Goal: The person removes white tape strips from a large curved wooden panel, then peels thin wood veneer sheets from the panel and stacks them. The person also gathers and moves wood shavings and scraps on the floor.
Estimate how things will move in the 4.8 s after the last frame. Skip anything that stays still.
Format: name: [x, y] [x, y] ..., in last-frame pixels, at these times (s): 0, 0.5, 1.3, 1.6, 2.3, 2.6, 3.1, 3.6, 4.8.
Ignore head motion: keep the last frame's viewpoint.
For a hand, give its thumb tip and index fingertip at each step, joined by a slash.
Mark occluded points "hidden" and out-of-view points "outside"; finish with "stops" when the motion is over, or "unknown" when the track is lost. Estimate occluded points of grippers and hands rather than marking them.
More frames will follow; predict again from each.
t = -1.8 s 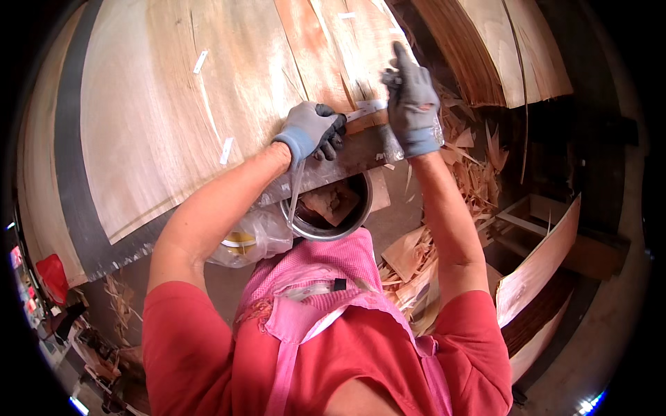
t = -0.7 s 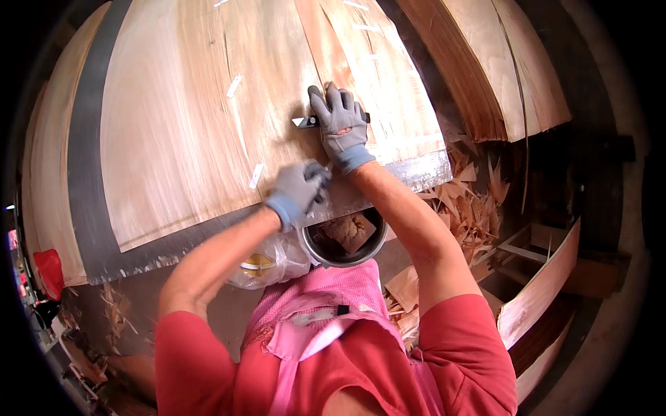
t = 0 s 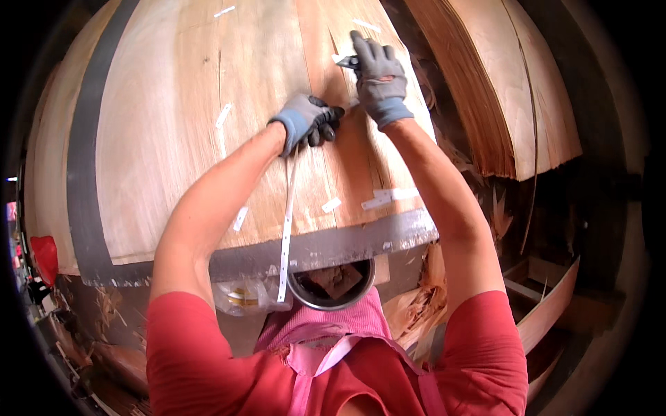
long white tape strip: [289, 203] [279, 176] [282, 157] [286, 105] [288, 101] [290, 101] [310, 128] [270, 277] [214, 330]
utility knife: [356, 63] [336, 48] [320, 17] [363, 0] [329, 13] [312, 0] [304, 8] [421, 85] [398, 265]
left hand: [343, 110]/[335, 124] [301, 87]/[300, 98] [305, 92]/[311, 98] [318, 43]/[318, 52] [319, 43]/[317, 52] [317, 43]/[315, 53] [408, 140]/[412, 126] [243, 271]/[258, 276] [214, 321]/[217, 317]
right hand: [362, 63]/[356, 35] [337, 47]/[335, 26] [317, 16]/outside [360, 3]/outside [334, 13]/[328, 0] [314, 1]/outside [309, 5]/outside [425, 77]/[417, 58] [400, 261]/[398, 243]

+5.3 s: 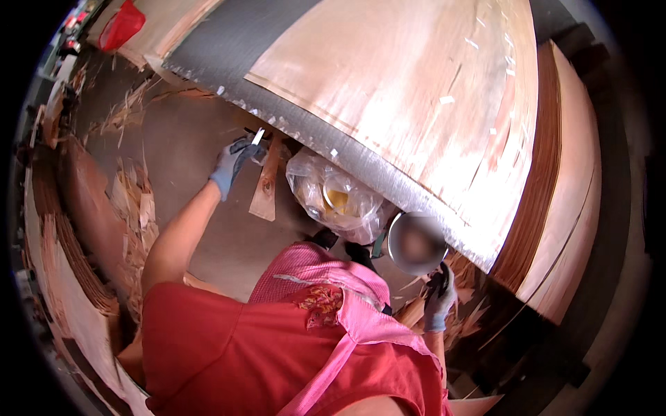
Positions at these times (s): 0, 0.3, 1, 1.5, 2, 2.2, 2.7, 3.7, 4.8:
large taped veneer sheet: [437, 68] [437, 68] [437, 68] [437, 68] [437, 68] [437, 68] [437, 68] [439, 61] [469, 123]
long white tape strip: [256, 139] [272, 122] hidden hidden hidden hidden hidden hidden hidden
utility knife: [434, 281] [434, 282] [436, 312] [476, 344] [480, 335] [481, 331] [469, 316] hidden [427, 193]
long thin bamboo stick: [578, 218] [578, 218] [578, 218] [578, 218] [519, 306] [527, 285] [556, 220] [475, 59] [423, 192]
left hand: [251, 146]/[255, 143] [267, 122]/[270, 129] [367, 150]/[371, 114] [474, 221]/[494, 206] [480, 226]/[494, 205] [470, 221]/[488, 203] [479, 229]/[498, 211] [339, 78]/[328, 74] [386, 100]/[391, 85]
right hand: [439, 279]/[442, 265] [439, 280]/[440, 268] [436, 313]/[441, 306] [476, 344]/[482, 344] [479, 341]/[486, 345] [483, 329]/[490, 329] [478, 311]/[479, 305] [426, 236]/[452, 215] [417, 204]/[448, 180]

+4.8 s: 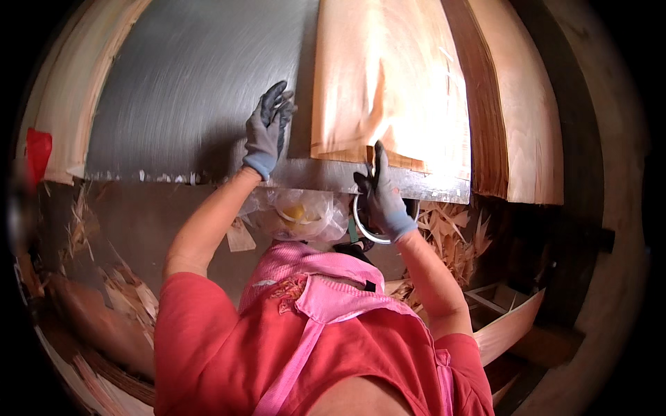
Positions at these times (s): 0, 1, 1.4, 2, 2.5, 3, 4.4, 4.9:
large taped veneer sheet: [385, 68] [407, 46] [456, 54] [505, 100] [510, 122] [503, 143] [493, 103] [489, 110]
utility knife: [369, 170] [470, 125] [538, 160] [583, 234] [576, 248] [574, 246] [553, 233] [546, 220]
long thin bamboo stick: [373, 154] [423, 21] [488, 28] [562, 81] [571, 126] [568, 153] [551, 105] [545, 120]
long veneer offcut: hidden hidden hidden hidden [431, 67] [402, 62] [196, 40] [78, 288]
left hand: [286, 103]/[284, 85] [266, 158]/[270, 144] [327, 134]/[330, 124] [427, 109]/[411, 100] [419, 152]/[422, 146] [365, 126]/[389, 106] [44, 204]/[38, 199] [171, 180]/[153, 155]
right hand: [366, 184]/[384, 147] [445, 126]/[453, 128] [511, 163]/[513, 146] [559, 229]/[560, 208] [555, 243]/[558, 223] [552, 239]/[555, 221] [537, 230]/[538, 216] [532, 218]/[532, 207]

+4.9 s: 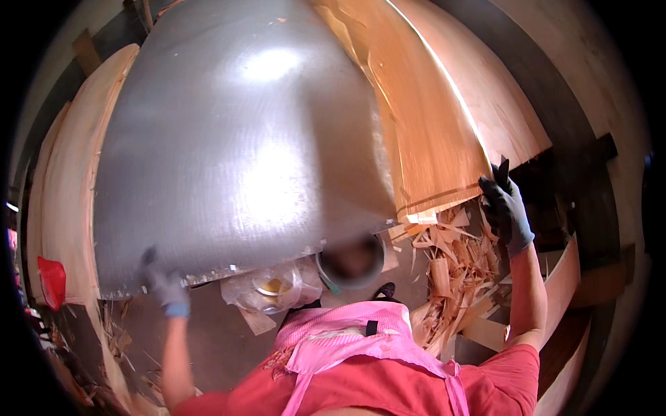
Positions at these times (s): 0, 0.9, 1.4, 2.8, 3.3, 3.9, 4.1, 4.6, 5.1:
large taped veneer sheet: [421, 109] [468, 140] [463, 107] [488, 91] [483, 92] [471, 103] [473, 105] [472, 106] [478, 135]
utility knife: [503, 175] [539, 173] [546, 154] [537, 139] hidden hidden hidden hidden [533, 163]
left hand: [171, 273]/[152, 256] [326, 216]/[323, 196] [410, 194]/[406, 200] [486, 148]/[478, 145] [448, 156]/[442, 157] [457, 192]/[453, 195] [458, 189]/[454, 191] [459, 195]/[454, 197] [466, 191]/[466, 194]
right hand: [484, 183]/[482, 172] [528, 178]/[527, 171] [538, 156]/[536, 152] [534, 138]/[532, 135] [537, 139]/[536, 135] [539, 157]/[538, 153] [536, 149]/[534, 145] [535, 150]/[535, 145] [533, 160]/[531, 152]

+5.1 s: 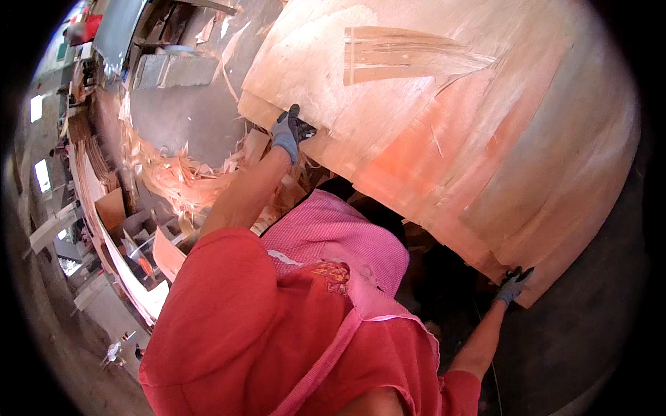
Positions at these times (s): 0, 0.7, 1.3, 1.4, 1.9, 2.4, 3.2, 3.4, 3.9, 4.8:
large taped veneer sheet: [479, 88] [475, 88] [497, 63] [504, 63] [529, 44] stops
utility knife: [512, 275] hidden hidden hidden hidden [586, 252] [555, 229] [506, 197] [448, 144] [523, 176]
long thin bamboo stick: hidden hidden hidden hidden hidden hidden hidden [586, 82] [539, 68] [578, 61]
triangular veneer scrap: [404, 54] [404, 54] [404, 54] [404, 54] [404, 54] [404, 54] [404, 54] [404, 54] [398, 78] [263, 126]
left hand: [299, 106]/[303, 112] [290, 116]/[292, 121] [279, 122]/[283, 121] [284, 119]/[289, 119] [288, 120]/[293, 118] [335, 133]/[338, 124] [344, 130]/[344, 112] [388, 103]/[384, 55] [402, 82]/[403, 74] [306, 124]/[310, 123]
right hand: [518, 273]/[533, 266] [518, 273]/[530, 269] [495, 293]/[511, 291] [494, 300]/[508, 299] [517, 340]/[529, 340] [587, 244]/[589, 240] [554, 218]/[560, 216] [510, 184]/[516, 182] [455, 136]/[458, 131] [529, 159]/[526, 151]

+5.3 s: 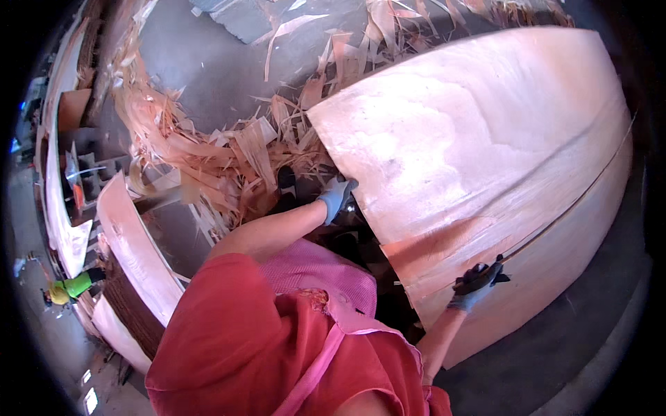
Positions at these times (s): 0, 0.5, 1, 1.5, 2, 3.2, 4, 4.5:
utility knife: [489, 278] [461, 119] outside outside [397, 18] [554, 82] [591, 44] [590, 51]
long thin bamboo stick: [588, 190] hidden hidden outside outside stops
left hand: [358, 182]/[357, 184] [191, 192]/[195, 189] [185, 171]/[194, 168] [190, 56]/[200, 56] outside outside outside unknown
right hand: [500, 265]/[499, 257] [460, 87]/[459, 79] outside outside [396, 9]/[397, 13] [555, 79]/[552, 82] [591, 42]/[591, 43] [590, 50]/[589, 51]

